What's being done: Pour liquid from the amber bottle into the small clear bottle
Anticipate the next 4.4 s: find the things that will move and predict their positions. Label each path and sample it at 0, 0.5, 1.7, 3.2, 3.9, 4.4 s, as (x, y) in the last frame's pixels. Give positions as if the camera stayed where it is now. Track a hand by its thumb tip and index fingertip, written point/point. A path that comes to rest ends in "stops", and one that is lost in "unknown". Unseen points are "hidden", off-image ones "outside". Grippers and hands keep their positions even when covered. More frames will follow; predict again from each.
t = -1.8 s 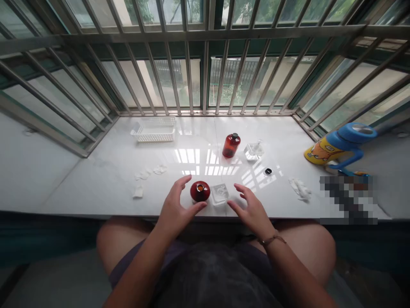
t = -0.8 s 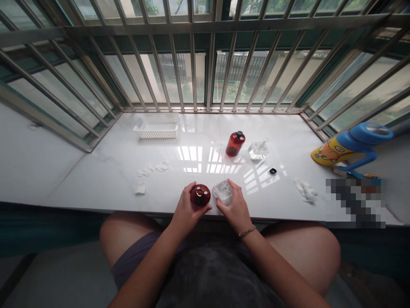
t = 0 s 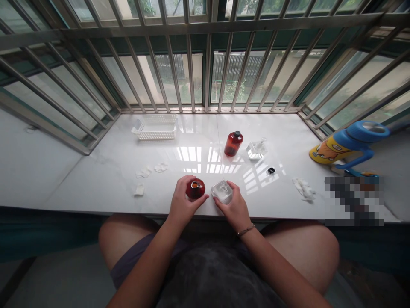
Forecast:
amber bottle: (195, 189) (197, 192) (203, 196) (210, 200) stops
clear square glass bottle: (222, 192) (221, 192) (231, 192) (227, 192) stops
left hand: (205, 195)/(195, 178) (204, 203)/(199, 179) (213, 209)/(202, 183) (217, 213)/(213, 186) stops
right hand: (215, 197)/(227, 182) (214, 203)/(222, 177) (223, 201)/(233, 176) (232, 198)/(228, 176) (231, 199)/(225, 175) (231, 197)/(224, 175)

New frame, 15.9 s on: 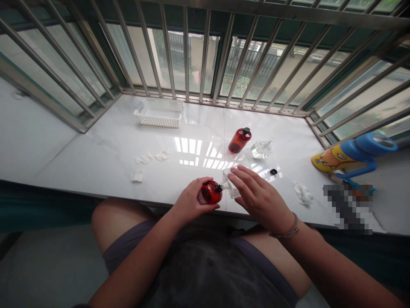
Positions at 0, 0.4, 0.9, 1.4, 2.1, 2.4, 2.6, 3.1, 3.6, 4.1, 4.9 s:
clear square glass bottle: (231, 184) (231, 183) (231, 182) (232, 180) (233, 178) (233, 177) stops

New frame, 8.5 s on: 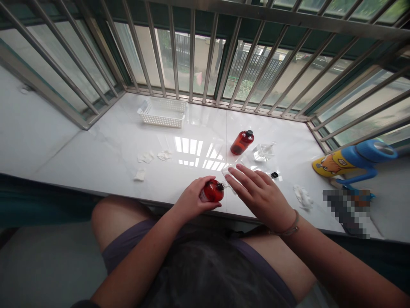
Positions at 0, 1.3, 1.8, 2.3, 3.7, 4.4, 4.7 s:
amber bottle: (213, 192) (231, 153) stops
clear square glass bottle: (234, 178) (271, 186) stops
crumpled white tissue piece: (165, 155) (165, 155) (165, 155) (170, 156) (200, 191) (213, 195) (213, 195)
left hand: (220, 206)/(215, 179) (242, 164)/(227, 141) (150, 175)/(151, 172) (169, 160)/(171, 156) (192, 193)/(197, 196) (211, 197)/(214, 197) (206, 196)/(210, 194)
right hand: (239, 188)/(224, 178) (284, 199)/(297, 189) (284, 199)/(288, 193) (281, 199)/(284, 193) stops

